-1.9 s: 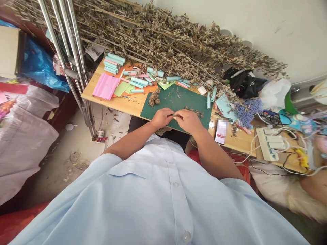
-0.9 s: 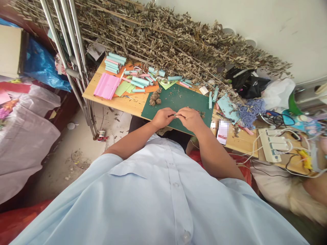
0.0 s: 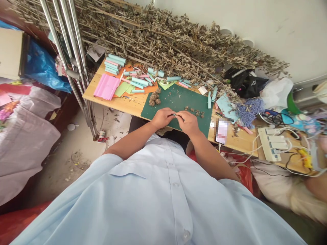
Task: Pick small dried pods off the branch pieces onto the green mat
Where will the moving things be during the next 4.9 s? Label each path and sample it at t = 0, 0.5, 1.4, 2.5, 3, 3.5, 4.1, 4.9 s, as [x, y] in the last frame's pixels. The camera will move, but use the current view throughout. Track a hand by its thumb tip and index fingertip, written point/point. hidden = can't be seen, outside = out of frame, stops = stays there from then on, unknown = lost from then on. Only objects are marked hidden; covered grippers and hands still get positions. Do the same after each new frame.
right hand: [177, 116]/[174, 116] [179, 115]/[176, 115] [178, 115]/[175, 109] [179, 117]/[174, 114] [180, 116]/[174, 111] [182, 114]/[181, 108] [181, 115]/[180, 110] [180, 119]/[174, 116]

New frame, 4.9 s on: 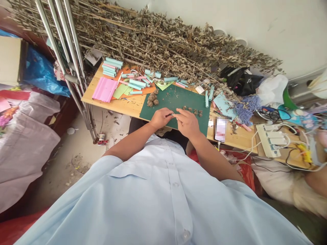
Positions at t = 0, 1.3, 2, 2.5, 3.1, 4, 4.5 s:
right hand: [178, 118]/[172, 116] [185, 109]/[181, 109] [182, 109]/[179, 109] [175, 115]/[172, 117] stops

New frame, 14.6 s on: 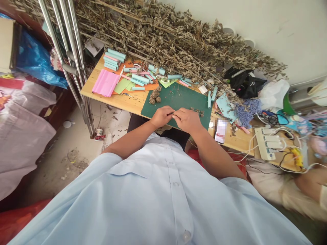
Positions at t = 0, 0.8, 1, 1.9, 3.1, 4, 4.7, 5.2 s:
right hand: [173, 116]/[173, 117] [177, 113]/[176, 107] [176, 114]/[173, 108] [177, 116]/[173, 115] [177, 116]/[174, 110] [176, 116]/[172, 115] [177, 116]/[173, 116] [180, 113]/[177, 111]

